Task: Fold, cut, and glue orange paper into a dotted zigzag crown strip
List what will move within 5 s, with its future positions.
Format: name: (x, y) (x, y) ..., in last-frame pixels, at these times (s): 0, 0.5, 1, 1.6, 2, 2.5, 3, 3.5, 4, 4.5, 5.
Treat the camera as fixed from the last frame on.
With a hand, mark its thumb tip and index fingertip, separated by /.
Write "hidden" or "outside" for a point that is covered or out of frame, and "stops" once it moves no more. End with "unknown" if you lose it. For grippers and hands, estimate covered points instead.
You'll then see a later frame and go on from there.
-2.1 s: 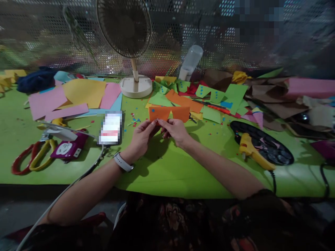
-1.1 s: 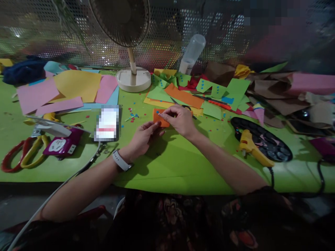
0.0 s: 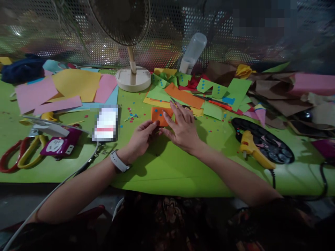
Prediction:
right hand: (162, 130)/(162, 113) (160, 131)/(161, 113) (161, 130)/(162, 113) (161, 131)/(161, 113) (161, 130)/(161, 114) (161, 129)/(161, 113) (167, 120)/(165, 117) (168, 121)/(165, 118) stops

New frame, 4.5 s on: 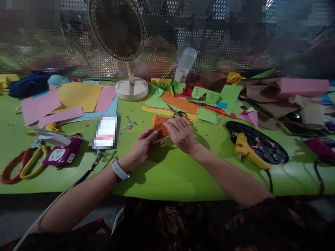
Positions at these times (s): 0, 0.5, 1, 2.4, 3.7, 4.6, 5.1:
orange paper zigzag strip with blue dots: (162, 125) (162, 124) (162, 125) (161, 125) (165, 136) (169, 136) (171, 128)
left hand: (159, 132)/(157, 129) (159, 132)/(157, 129) (158, 132)/(156, 130) (159, 131)/(156, 129) (161, 131)/(159, 129) (154, 124)/(146, 115) (162, 134)/(158, 134)
right hand: (166, 127)/(161, 124) (166, 128)/(161, 125) (166, 128)/(161, 124) (166, 128)/(160, 122) (163, 125)/(159, 118) (165, 130)/(161, 119) (188, 123)/(186, 105)

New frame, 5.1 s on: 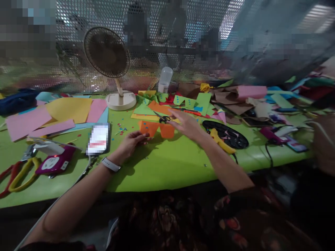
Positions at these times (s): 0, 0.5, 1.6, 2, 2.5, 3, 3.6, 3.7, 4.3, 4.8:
orange paper zigzag strip with blue dots: (157, 130) (154, 124) stops
yellow hot glue gun: (219, 140) (217, 139) (170, 127) (166, 130) stops
right hand: (169, 123)/(167, 110) (222, 148)/(221, 137) (163, 134)/(165, 137) (159, 137)/(162, 140) (159, 137)/(162, 139) (159, 136)/(162, 139) stops

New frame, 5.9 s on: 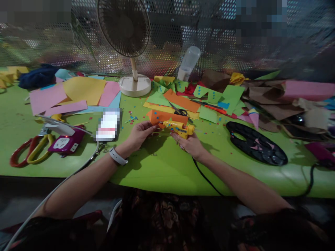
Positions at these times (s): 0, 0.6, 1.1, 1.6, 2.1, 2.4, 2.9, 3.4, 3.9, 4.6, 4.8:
orange paper zigzag strip with blue dots: (167, 117) (167, 118) (159, 104) (165, 107) (171, 115) (172, 115) (174, 117) stops
yellow hot glue gun: (181, 128) (177, 135) (248, 140) (243, 150) stops
small blue paper dot: (158, 118) (157, 117) (145, 105) (153, 108) (159, 117) (160, 117) stops
left hand: (159, 127)/(159, 125) (158, 126)/(158, 124) (149, 116)/(148, 115) (154, 122)/(156, 118) (159, 128)/(162, 128) stops
right hand: (170, 133)/(170, 132) (177, 137)/(178, 136) (240, 143)/(251, 137) (195, 143)/(192, 133) unknown

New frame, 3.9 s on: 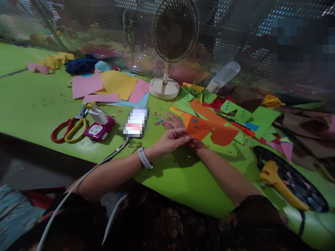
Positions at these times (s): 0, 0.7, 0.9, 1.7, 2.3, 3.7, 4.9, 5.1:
orange paper zigzag strip with blue dots: (212, 130) (212, 130) (211, 130) (210, 129) (210, 129) (205, 122) (201, 129) (200, 127)
small blue paper dot: (196, 127) (195, 127) (195, 128) (195, 127) (195, 127) (191, 121) (194, 129) (193, 129)
left hand: (195, 139)/(195, 138) (195, 138)/(195, 138) (195, 138)/(194, 138) (193, 138)/(193, 139) (194, 138)/(193, 139) (189, 132)/(188, 131) (194, 139)/(192, 134) (194, 138)/(192, 133)
right hand: (163, 127)/(159, 120) (162, 130)/(158, 123) (162, 127)/(159, 123) (160, 120)/(161, 122) (158, 123)/(160, 124) (182, 127)/(182, 128) (197, 134)/(196, 135) (197, 134)/(196, 135)

